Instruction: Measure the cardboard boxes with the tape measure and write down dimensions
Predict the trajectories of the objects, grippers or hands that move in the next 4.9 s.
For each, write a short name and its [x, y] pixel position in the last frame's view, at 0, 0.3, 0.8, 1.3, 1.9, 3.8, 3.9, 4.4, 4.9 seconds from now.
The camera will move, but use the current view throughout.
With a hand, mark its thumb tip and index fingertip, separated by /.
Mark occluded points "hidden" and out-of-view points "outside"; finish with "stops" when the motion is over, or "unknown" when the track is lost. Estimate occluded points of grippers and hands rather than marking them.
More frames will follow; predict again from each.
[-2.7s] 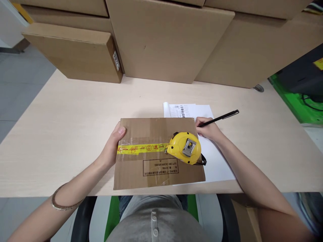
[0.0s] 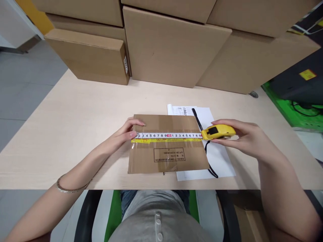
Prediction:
small SF Express cardboard box with yellow tape: [168, 144] [168, 144] [168, 143] [168, 144] [175, 133] [177, 127] [171, 130] [177, 148] [179, 149]
yellow tape measure: [219, 132] [218, 129] [190, 131] [221, 108] [244, 162] [142, 152] [161, 148] [210, 100] [173, 107]
left hand: [136, 132]/[143, 125] [134, 132]/[142, 126] [134, 132]/[143, 124] [124, 120]/[144, 122] [136, 131]/[138, 108] [124, 158]/[134, 129] [127, 161]/[134, 131] [168, 201]/[162, 180] unknown
right hand: [212, 140]/[210, 124] [211, 137]/[207, 124] [182, 142]/[181, 132] [208, 104]/[206, 110] [236, 163]/[241, 155] [148, 151]/[140, 140] [157, 151]/[152, 137] [197, 99]/[203, 101] [164, 118]/[163, 98]

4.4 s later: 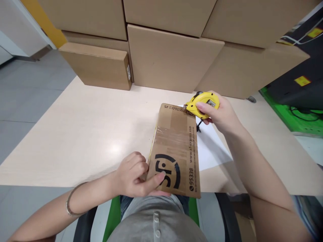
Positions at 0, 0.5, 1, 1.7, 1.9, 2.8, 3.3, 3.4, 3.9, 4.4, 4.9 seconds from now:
small SF Express cardboard box with yellow tape: [175, 149] [175, 150] [176, 150] [180, 152] [180, 152] [164, 143] [160, 139] [159, 142] [158, 146] stops
yellow tape measure: [203, 105] [169, 111] [218, 122] [184, 118] [216, 100] [184, 135] [180, 139] stops
black pen: [198, 127] [198, 127] [198, 127] [198, 127] [198, 127] [198, 127] [198, 127] [198, 127] [207, 117] [215, 131] [214, 131]
white paper pad: [209, 145] [209, 145] [209, 145] [209, 145] [209, 145] [209, 145] [197, 151] [200, 154] [205, 154] stops
right hand: [192, 104]/[198, 106] [161, 120]/[160, 103] [205, 131]/[209, 115] [178, 125]/[181, 108] [208, 103]/[205, 96] [190, 124]/[190, 122] [193, 134]/[198, 127] [193, 138]/[198, 132] [194, 126]/[195, 132] [186, 135]/[195, 137] [187, 135]/[195, 137]

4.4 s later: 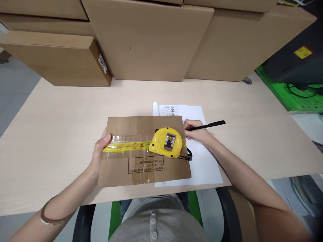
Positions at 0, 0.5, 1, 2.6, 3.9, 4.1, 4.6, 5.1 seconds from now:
small SF Express cardboard box with yellow tape: [145, 150] [146, 149] [145, 150] [145, 150] [147, 150] [147, 149] [141, 156] [146, 151]
yellow tape measure: [167, 143] [167, 143] [167, 143] [167, 143] [167, 143] [167, 143] [123, 145] [165, 140]
black pen: [207, 126] [207, 126] [207, 126] [209, 124] [182, 121] [182, 125] stops
left hand: [113, 131]/[120, 128] [112, 131]/[119, 130] [114, 131]/[120, 128] [117, 136]/[121, 130] [113, 132]/[110, 114] [113, 134]/[115, 115] [94, 127]/[116, 131] [110, 149]/[118, 132]
right hand: [177, 131]/[187, 132] [179, 131]/[187, 132] [180, 132]/[188, 133] [181, 132]/[190, 132] [182, 128]/[195, 135] [181, 121]/[180, 122] [118, 161]/[115, 137] [164, 150]/[152, 133]

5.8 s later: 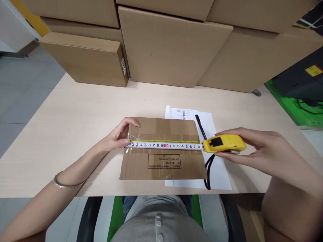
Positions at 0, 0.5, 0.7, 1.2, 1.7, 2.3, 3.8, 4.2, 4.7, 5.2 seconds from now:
small SF Express cardboard box with yellow tape: [163, 149] [163, 152] [164, 149] [169, 132] [168, 132] [168, 135] [173, 121] [165, 129] [176, 155] [167, 158]
yellow tape measure: [225, 144] [150, 143] [230, 119] [250, 157] [235, 130] [184, 122] [134, 142] [256, 139] [203, 110] [168, 99]
left hand: [130, 144]/[138, 127] [118, 125]/[136, 116] [118, 118]/[130, 118] [106, 114]/[130, 106] [104, 113]/[134, 117] [123, 124]/[131, 118] [109, 123]/[130, 117] [120, 145]/[129, 118] [171, 210]/[173, 175] [127, 99]/[155, 101]
right hand: [215, 152]/[214, 138] [149, 155]/[150, 141] [213, 119]/[214, 117] [241, 157]/[235, 150] [211, 143]/[221, 114] [174, 134]/[165, 113] [150, 134]/[129, 132] [239, 132]/[235, 132] [205, 102]/[202, 116] [158, 112]/[154, 88]

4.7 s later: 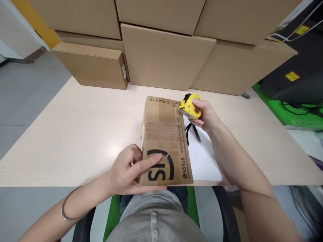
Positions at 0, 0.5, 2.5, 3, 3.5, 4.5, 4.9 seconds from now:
small SF Express cardboard box with yellow tape: [166, 141] [158, 144] [158, 142] [156, 143] [155, 144] [154, 147] [154, 147]
yellow tape measure: [191, 107] [160, 97] [214, 103] [172, 140] [171, 151] stops
black pen: [196, 133] [196, 133] [196, 133] [196, 133] [194, 125] [208, 129] [208, 128]
left hand: [162, 188]/[161, 153] [126, 95]/[150, 99] [114, 118]/[116, 106] unknown
right hand: [190, 99]/[190, 111] [151, 106]/[148, 87] [206, 97]/[205, 96] [168, 133]/[177, 136] [192, 130]/[199, 136] [182, 134]/[192, 135] [182, 134]/[192, 135]

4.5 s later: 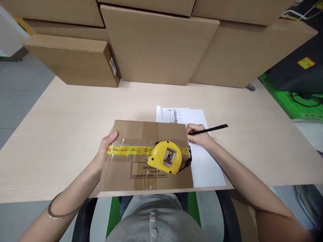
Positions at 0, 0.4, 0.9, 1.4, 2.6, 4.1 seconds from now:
black pen: [208, 130] [209, 129] [209, 128] [211, 129] [211, 129] [196, 122]
left hand: [121, 130]/[129, 129] [121, 130]/[129, 128] [120, 131]/[129, 130] [121, 130]/[128, 129] [120, 130]/[129, 128] [119, 131]/[123, 119]
right hand: [180, 135]/[190, 136] [180, 136]/[191, 136] [181, 135]/[191, 136] [181, 135]/[194, 135] [183, 135]/[194, 136] [189, 131]/[201, 139]

